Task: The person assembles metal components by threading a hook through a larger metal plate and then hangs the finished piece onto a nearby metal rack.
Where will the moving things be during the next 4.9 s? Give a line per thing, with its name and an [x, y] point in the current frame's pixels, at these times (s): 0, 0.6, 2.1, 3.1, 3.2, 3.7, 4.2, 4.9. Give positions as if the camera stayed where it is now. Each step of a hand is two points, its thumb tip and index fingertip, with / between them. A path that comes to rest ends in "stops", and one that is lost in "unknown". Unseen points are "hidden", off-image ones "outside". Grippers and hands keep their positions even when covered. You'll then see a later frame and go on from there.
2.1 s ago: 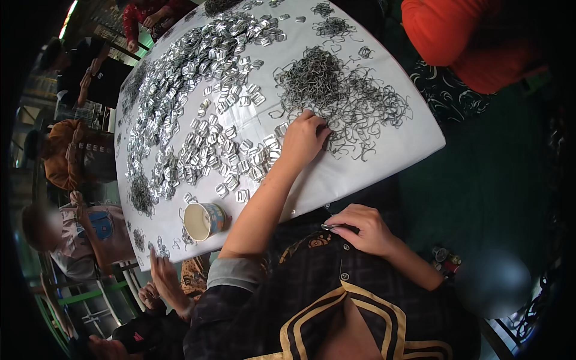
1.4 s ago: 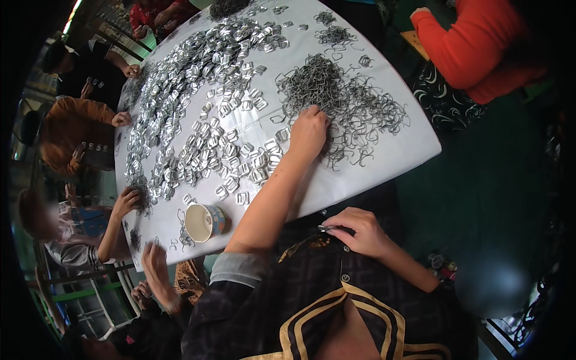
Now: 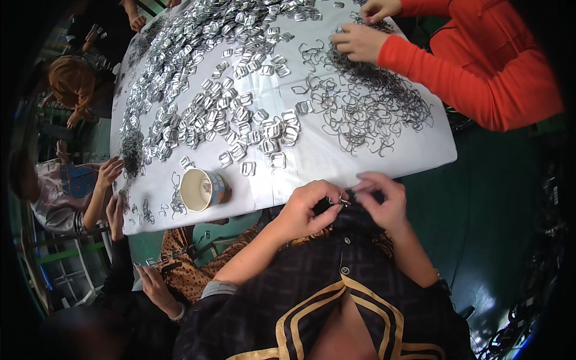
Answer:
slotted silver metal plate: [303, 107] hidden [350, 200] [349, 193] [350, 194] hidden hidden hidden
slotted silver metal plate: [290, 137] [290, 137] [290, 137] [290, 137] [290, 137] [290, 137] [290, 134] [354, 184]
bent wire hook: hidden hidden hidden [338, 191] [342, 195] [349, 205] [344, 207] hidden
left hand: [336, 207]/[335, 202] [338, 213]/[336, 209] [294, 91]/[299, 84] [335, 195]/[333, 188] [338, 198]/[335, 191] [340, 207]/[337, 203] [337, 212]/[334, 207] [344, 202]/[342, 196]
right hand: [356, 193]/[358, 175] [304, 116]/[305, 109] [358, 205]/[355, 197] [355, 204]/[357, 184] [354, 203]/[357, 183] [352, 188]/[351, 173] [291, 143]/[294, 132] [356, 191]/[357, 184]

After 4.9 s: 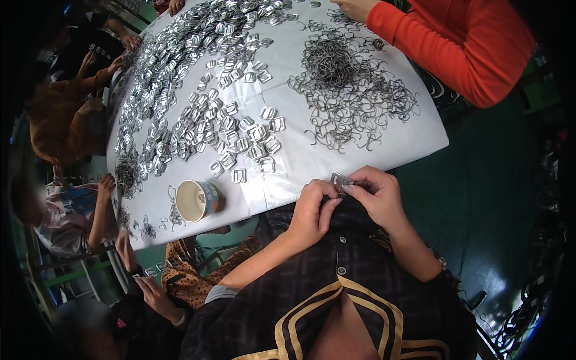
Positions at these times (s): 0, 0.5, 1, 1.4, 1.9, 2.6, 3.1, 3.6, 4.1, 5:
chain of linked metal plates and hooks: [339, 193] [340, 193] [336, 188] [338, 191] [338, 193] [337, 199] [332, 213] [340, 199] [337, 192] [341, 194]
slotted silver metal plate: [267, 165] [267, 165] [267, 165] [267, 165] [267, 165] [267, 165] [266, 164] [336, 174] [341, 187] [346, 193]
bent wire hook: hidden hidden hidden hidden [314, 159] [334, 198] [336, 210] [342, 198] hidden hidden
left hand: [335, 200]/[332, 195] [335, 202]/[333, 195] [328, 198]/[327, 192] [305, 139]/[307, 135] [312, 165]/[308, 162] [330, 207]/[327, 200] [331, 218]/[327, 216] [335, 207]/[331, 202] [333, 204]/[331, 199] [322, 116]/[322, 120]
right hand: [346, 188]/[347, 181] [346, 190]/[346, 182] [346, 192]/[348, 185] [348, 196]/[349, 190] [346, 198]/[347, 193] [343, 198]/[345, 194] [276, 170]/[268, 157] [338, 184]/[336, 176] [346, 196]/[346, 187] [350, 199]/[350, 193]

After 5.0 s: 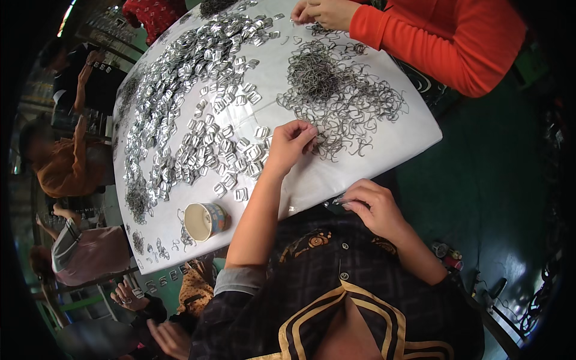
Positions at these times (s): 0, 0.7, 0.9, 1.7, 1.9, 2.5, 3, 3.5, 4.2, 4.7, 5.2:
chain of linked metal plates and hooks: [337, 202] [331, 201] [333, 201] [326, 217] [324, 217] [321, 217] [323, 216] [324, 215] [323, 215] [328, 206] [332, 204]
bent wire hook: hidden hidden hidden hidden hidden hidden hidden hidden hidden [318, 175] [328, 203]
left hand: [313, 129]/[313, 132] [281, 150]/[284, 150] [295, 158]/[298, 157] [354, 129]/[357, 124] [322, 103]/[327, 95] [302, 111]/[311, 109] [322, 123]/[328, 120] [326, 123]/[326, 118] [322, 116]/[321, 112] [316, 179]/[314, 177] [325, 208]/[323, 202]
right hand: [347, 206]/[346, 200] [339, 205]/[340, 199] [340, 206]/[340, 200] [331, 223]/[333, 218] stops

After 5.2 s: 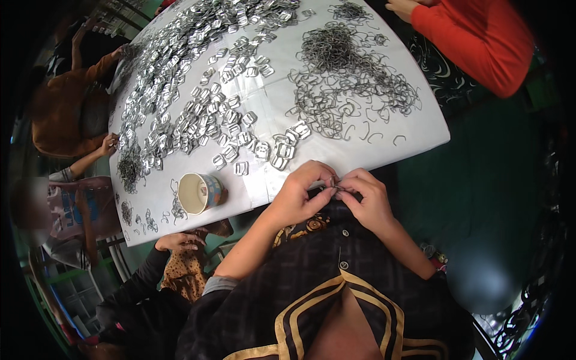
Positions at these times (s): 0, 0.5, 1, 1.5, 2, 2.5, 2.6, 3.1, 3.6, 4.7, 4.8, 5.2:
chain of linked metal plates and hooks: [337, 188] [339, 194] [337, 182] [337, 180] [338, 178] [336, 183] [336, 182] [336, 179] [336, 179] [335, 179] [338, 181] [341, 177]
slotted silver metal plate: [301, 130] [302, 131] [329, 144] [341, 170] [344, 174] [341, 181] [341, 180] [341, 177] hidden hidden hidden hidden
slotted silver metal plate: [292, 137] [292, 137] [292, 137] [292, 137] [292, 137] [292, 137] [292, 137] [292, 137] [292, 137] [342, 162] [346, 166] [347, 172]
bent wire hook: hidden hidden hidden hidden hidden hidden hidden [305, 125] [335, 174] hidden hidden hidden
left hand: [330, 191]/[329, 185] [332, 199]/[333, 193] [334, 187]/[332, 182] [336, 189]/[332, 183] [317, 139]/[318, 131] [309, 127]/[312, 124] [312, 123]/[312, 122] [301, 127]/[303, 128] [331, 179]/[331, 176] [331, 185]/[331, 179] [335, 188]/[334, 180] [336, 190]/[336, 183]
right hand: [339, 193]/[340, 187] [306, 141]/[304, 127] [338, 148]/[339, 146] [347, 176]/[347, 170] [348, 182]/[350, 176] [344, 185]/[345, 181] unknown

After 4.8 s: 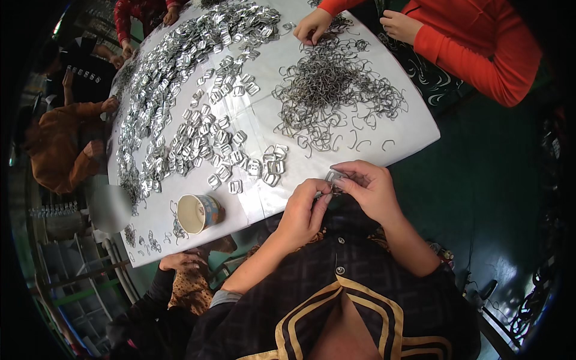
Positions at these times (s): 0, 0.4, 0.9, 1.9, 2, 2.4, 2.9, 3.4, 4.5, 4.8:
chain of linked metal plates and hooks: [329, 192] [331, 188] [332, 196] [327, 203] [327, 202] [326, 202] [326, 203] [329, 202] [330, 199] [336, 193]
slotted silver metal plate: [334, 177] [334, 183] [335, 194] hidden hidden hidden hidden hidden hidden hidden
tangled clump of wire hooks: [322, 83] [322, 83] [322, 83] [294, 72] [292, 61] [297, 75] stops
left hand: [327, 199]/[325, 192] [328, 201]/[328, 194] [302, 133]/[303, 124] [285, 50]/[275, 43] [285, 37]/[273, 33] [314, 77]/[312, 65] [297, 120]/[303, 119] [300, 101]/[303, 96] [313, 102]/[313, 100] [321, 130]/[320, 133]
right hand: [337, 181]/[333, 168] [338, 189]/[335, 176] [340, 197]/[337, 190] [332, 206]/[331, 199] [333, 205]/[332, 198] [332, 205]/[329, 198] [331, 206]/[328, 198] [333, 206]/[331, 198] [334, 204]/[331, 191] [344, 195]/[342, 177]

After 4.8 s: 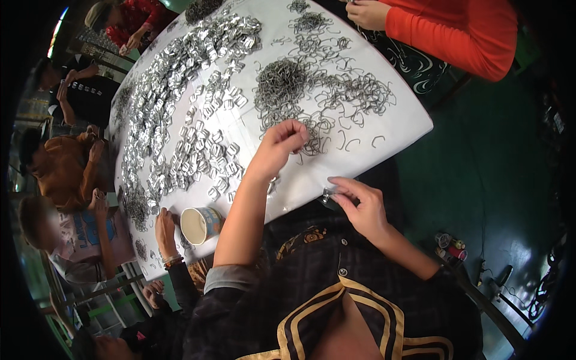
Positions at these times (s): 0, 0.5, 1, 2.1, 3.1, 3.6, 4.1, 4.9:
chain of linked metal plates and hooks: [328, 195] [332, 190] [330, 192] [309, 202] [327, 193] [325, 199] [321, 201] [322, 202]
slotted silver metal plate: hidden [270, 160] [270, 160] [289, 163] [325, 192] [325, 198] [320, 200] [321, 201]
bent wire hook: [306, 135] [326, 186] [326, 186] [317, 199] hidden hidden hidden hidden
left hand: [307, 135]/[308, 137] [323, 192]/[320, 189] [325, 190]/[323, 189] [309, 206]/[308, 200] [287, 133]/[291, 130] [275, 109]/[274, 108] [276, 107]/[277, 101] [296, 157]/[296, 155]
right hand: [337, 196]/[332, 178] [340, 193]/[334, 166] [338, 196]/[328, 167] [300, 165]/[301, 161] [335, 198]/[337, 193] [333, 203]/[335, 198] [329, 206]/[330, 201] [329, 206]/[332, 201]

